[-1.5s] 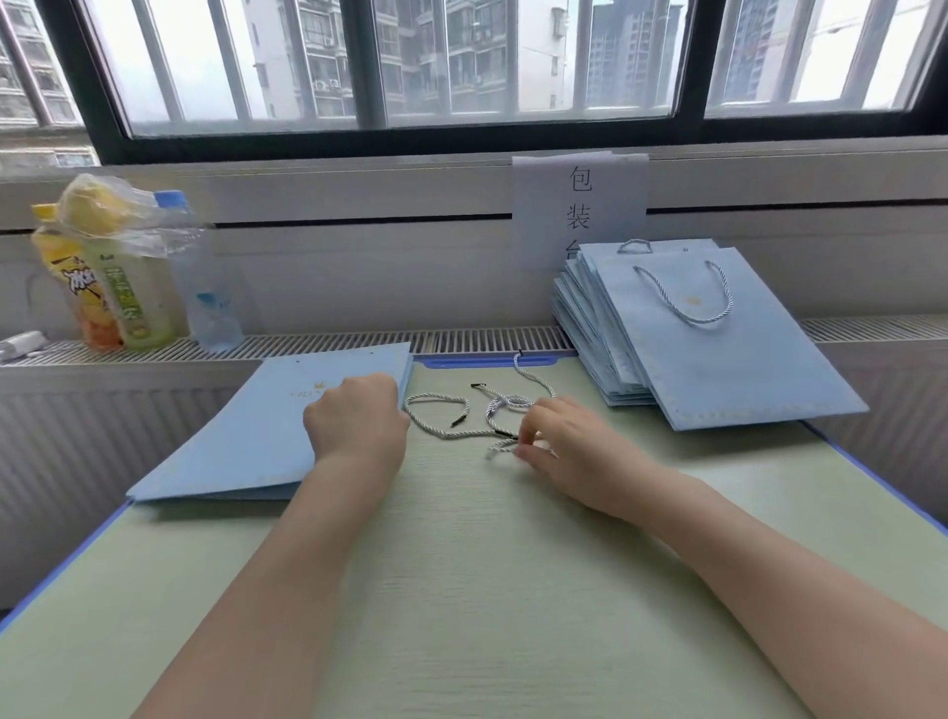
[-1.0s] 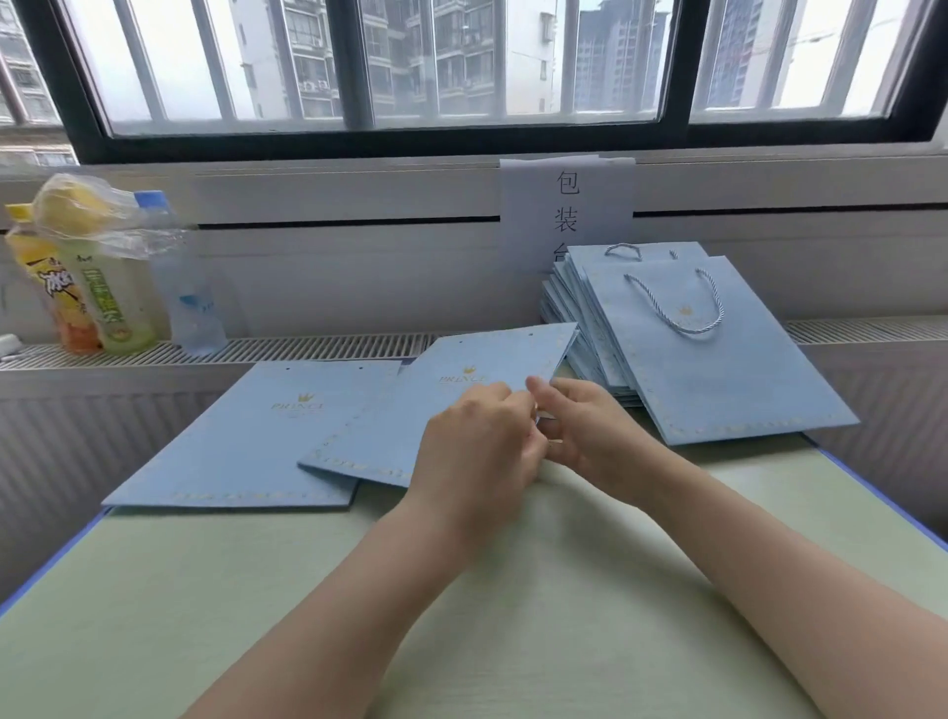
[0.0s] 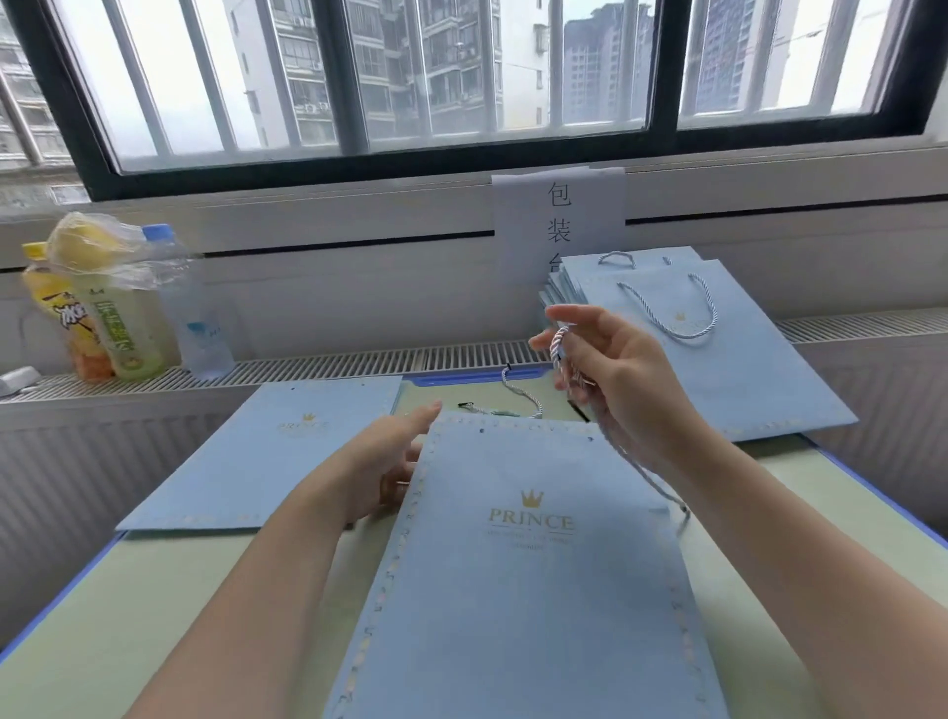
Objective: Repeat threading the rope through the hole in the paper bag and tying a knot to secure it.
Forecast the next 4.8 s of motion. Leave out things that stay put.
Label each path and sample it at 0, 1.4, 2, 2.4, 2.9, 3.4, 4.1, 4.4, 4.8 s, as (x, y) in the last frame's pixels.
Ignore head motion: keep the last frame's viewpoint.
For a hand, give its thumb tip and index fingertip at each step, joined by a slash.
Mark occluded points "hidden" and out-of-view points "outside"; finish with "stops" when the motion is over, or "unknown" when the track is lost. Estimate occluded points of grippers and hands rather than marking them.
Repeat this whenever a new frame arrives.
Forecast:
light blue paper bag: (530, 586) (524, 593) (558, 618) (555, 608) (555, 612) (555, 606) (564, 603) (551, 604) (551, 604)
twisted blue-white rope: (622, 452) (494, 417) (492, 435) (472, 453) (472, 464) (498, 447) (512, 443) (508, 417) (523, 380)
left hand: (446, 405)/(462, 443) (485, 400)/(481, 413) (467, 412)/(450, 451) (435, 385)/(436, 441) (438, 385)/(438, 441) (436, 365)/(446, 444) (457, 385)/(454, 446) (435, 418)/(401, 450) (415, 444)/(390, 468)
right hand: (563, 339)/(546, 319) (498, 416)/(507, 425) (494, 435)/(502, 466) (471, 454)/(480, 484) (474, 463)/(490, 491) (469, 449)/(466, 434) (474, 448)/(478, 440) (510, 392)/(514, 409) (608, 333)/(590, 285)

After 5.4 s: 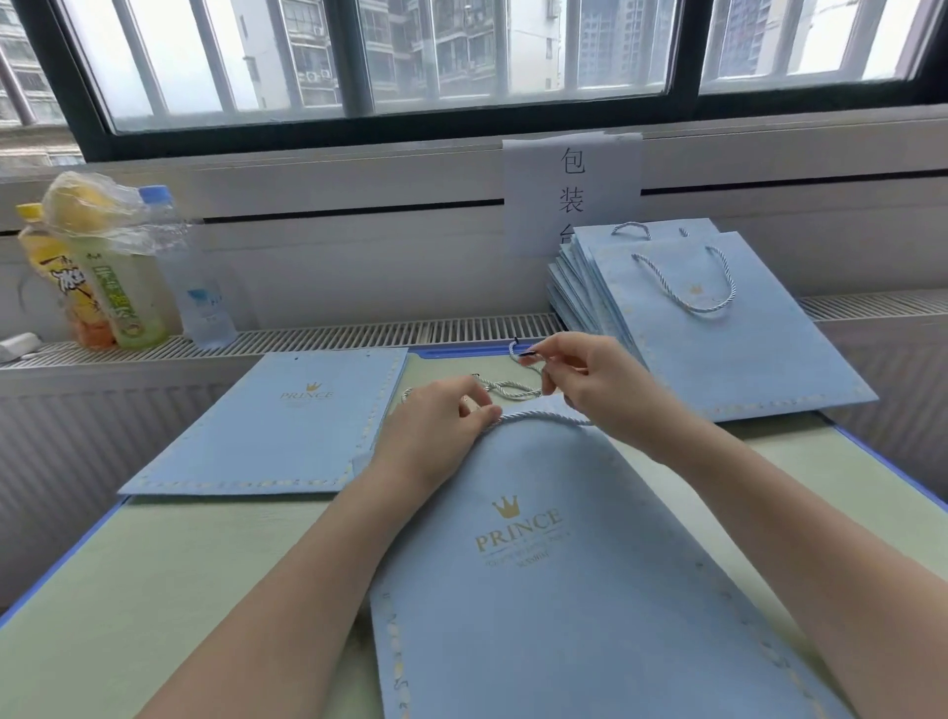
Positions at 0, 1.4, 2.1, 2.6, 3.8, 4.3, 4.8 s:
light blue paper bag: (555, 578) (531, 603) (531, 601) (608, 553) (451, 316) (471, 346) (389, 352)
twisted blue-white rope: (555, 418) (477, 440) (479, 450) (607, 394) hidden hidden hidden
left hand: (499, 401)/(493, 406) (478, 385)/(492, 430) (485, 391)/(480, 428) (482, 370)/(468, 391) (325, 313)/(327, 319) (434, 344)/(459, 335) (365, 366)/(358, 357)
right hand: (548, 358)/(527, 367) (483, 430)/(490, 422) (485, 421)/(509, 426) (672, 256)/(664, 285) (565, 306)/(558, 278) (533, 395)/(477, 351) (517, 431)/(525, 423)

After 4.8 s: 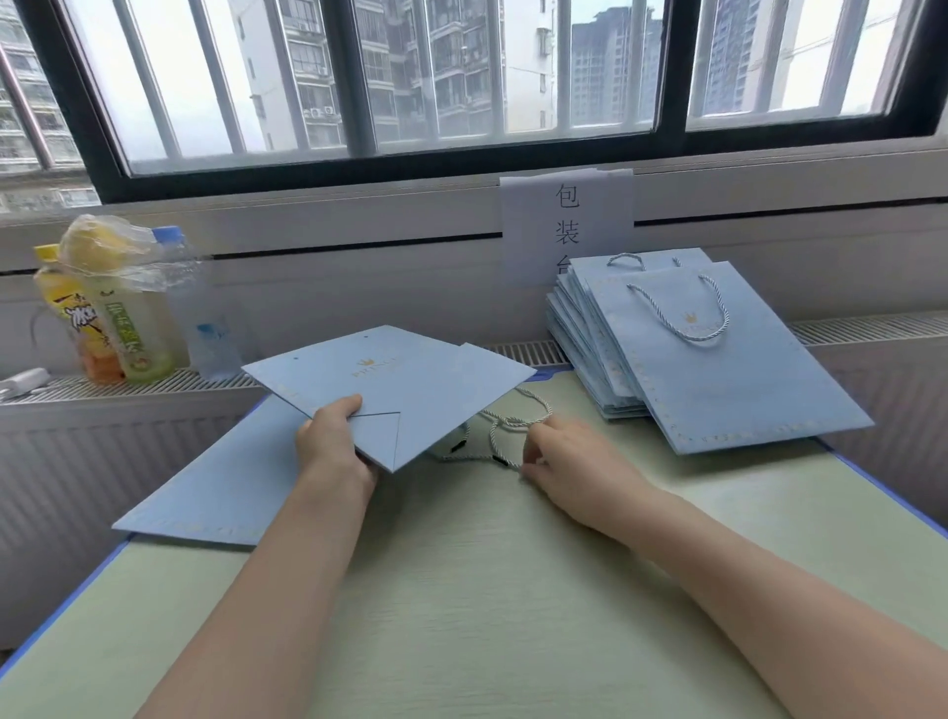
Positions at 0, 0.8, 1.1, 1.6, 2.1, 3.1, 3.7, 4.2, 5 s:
light blue paper bag: (393, 385) (525, 423) (537, 473) (560, 580) (580, 623) (580, 623) (582, 628) (574, 638) (585, 603)
twisted blue-white rope: hidden hidden hidden hidden (408, 533) hidden hidden (378, 565) hidden
twisted blue-white rope: (504, 430) hidden hidden (573, 358) (519, 398) (502, 416) (506, 434) (611, 464) (498, 443)
left hand: (370, 399)/(363, 390) (454, 420)/(469, 414) (428, 371)/(449, 386) (430, 422)/(434, 429) (499, 410)/(513, 414) (495, 421)/(511, 436) (471, 432)/(445, 475) (481, 420)/(455, 475) (494, 407)/(471, 436)
right hand: (520, 461)/(527, 453) (600, 345)/(592, 353) (600, 351)/(604, 394) (579, 352)/(558, 337) (560, 363)/(548, 358) (503, 415)/(508, 422) (509, 437)/(513, 443) (488, 478)/(490, 481) (505, 438)/(507, 456)

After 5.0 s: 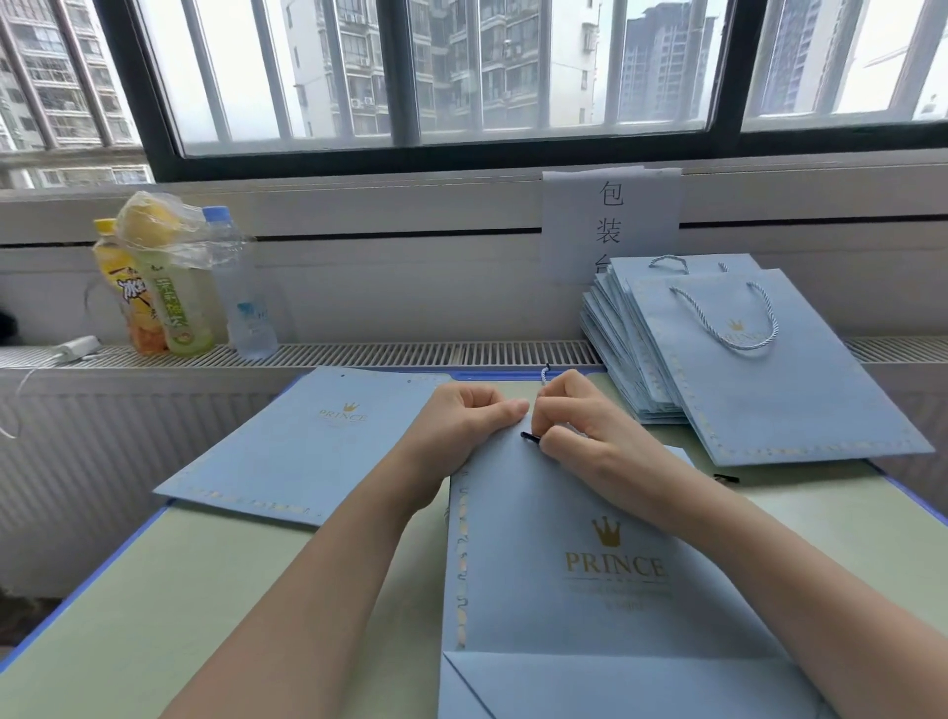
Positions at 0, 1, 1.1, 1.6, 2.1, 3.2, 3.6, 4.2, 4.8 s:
light blue paper bag: (615, 608) (621, 617) (622, 616) (617, 622) (598, 605) (559, 642) (562, 660) (564, 626) (541, 649)
twisted blue-white rope: (536, 439) (536, 440) (529, 441) (521, 450) (531, 436) (566, 403) (623, 478) (540, 475) (516, 478)
left hand: (530, 403)/(505, 430) (540, 414)/(513, 436) (540, 416)/(516, 436) (526, 419)/(528, 454) (519, 412)/(461, 431) (475, 483)/(489, 457) (579, 493)/(565, 475) (515, 440)/(516, 445) (514, 425)/(513, 446)
right hand: (542, 434)/(543, 453) (530, 436)/(529, 465) (524, 440)/(541, 465) (514, 449)/(529, 446) (537, 415)/(545, 417) (689, 303)/(678, 277) (625, 320)/(603, 351) (542, 437)/(543, 444) (519, 442)/(530, 440)

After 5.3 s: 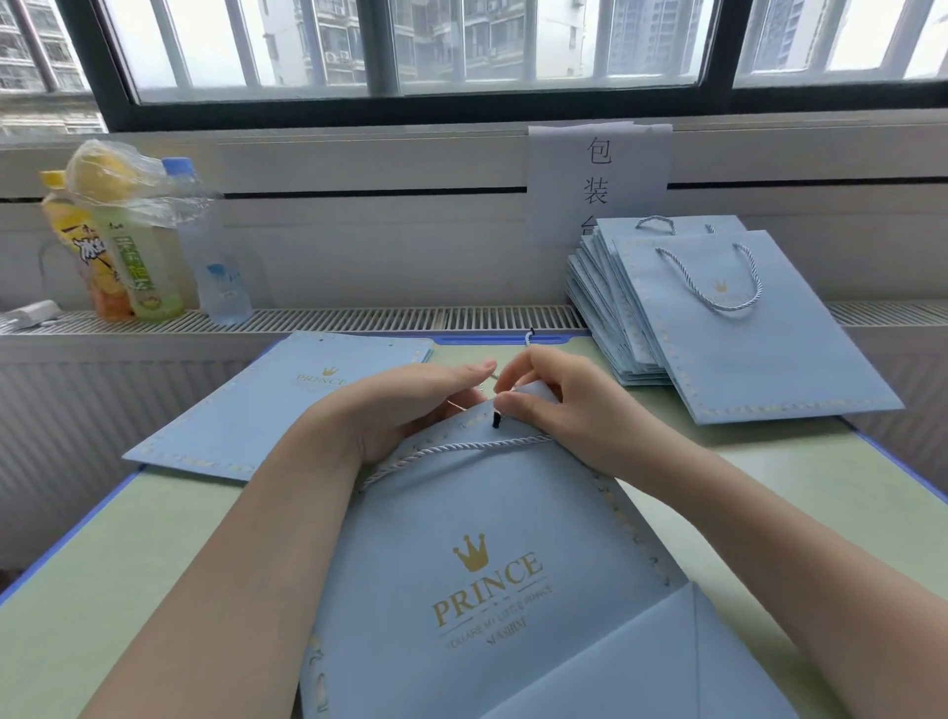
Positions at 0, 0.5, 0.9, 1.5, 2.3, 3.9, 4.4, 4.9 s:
light blue paper bag: (511, 615) (518, 620) (525, 623) (538, 619) (653, 509) (656, 438) (588, 326) (523, 221)
twisted blue-white rope: (481, 445) (484, 446) (494, 438) (502, 445) (628, 420) (546, 405) hidden hidden
left hand: (500, 365)/(495, 425) (487, 448)/(516, 435) (487, 455)/(506, 454) (495, 441)/(503, 447) (584, 428)/(572, 437) (520, 362)/(495, 347) unknown
right hand: (489, 397)/(497, 393) (494, 404)/(506, 400) (496, 393)/(505, 384) (508, 371)/(503, 399) (632, 320)/(629, 318) (699, 266)/(723, 319) (494, 397)/(481, 436) (594, 321)/(586, 332)

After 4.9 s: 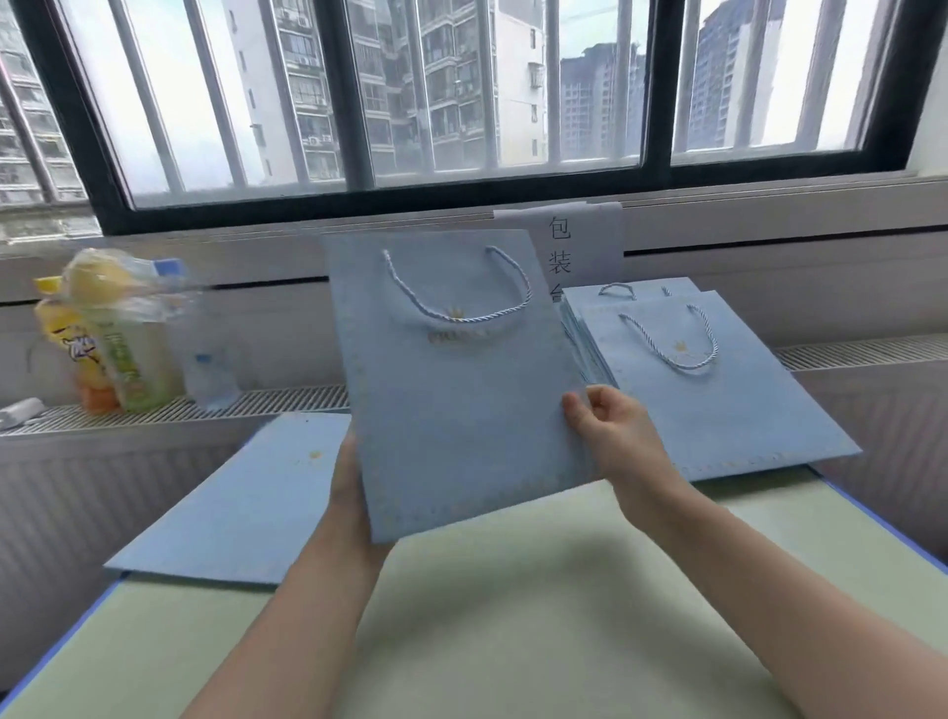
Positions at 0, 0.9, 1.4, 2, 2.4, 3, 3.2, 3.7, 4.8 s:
light blue paper bag: (459, 378) (691, 295) (673, 344) (682, 419) stops
light blue paper bag: (252, 501) (252, 501) (252, 501) (252, 501) (252, 501) (261, 506) (264, 512) (404, 408) (514, 628)
twisted blue-white rope: (459, 319) (654, 260) (641, 316) (658, 370) stops
twisted blue-white rope: hidden (430, 454) (435, 457) (493, 461) (506, 435) (523, 492) (546, 550) (560, 538) (599, 475)
left hand: (384, 401)/(431, 410) (472, 478)/(476, 453) (475, 488)/(481, 472) (478, 455)/(497, 445) (479, 447)/(472, 467) (367, 485)/(356, 481) (366, 463)/(369, 475) (332, 289)/(352, 326) (411, 411)/(396, 467)
right hand: (563, 393)/(556, 404) (687, 362)/(681, 378) (690, 381)/(689, 392) (496, 492)/(499, 485) (592, 377)/(582, 367) (576, 360)/(559, 392) (548, 390)/(532, 419) (557, 393)/(536, 411) (461, 460)/(466, 468)

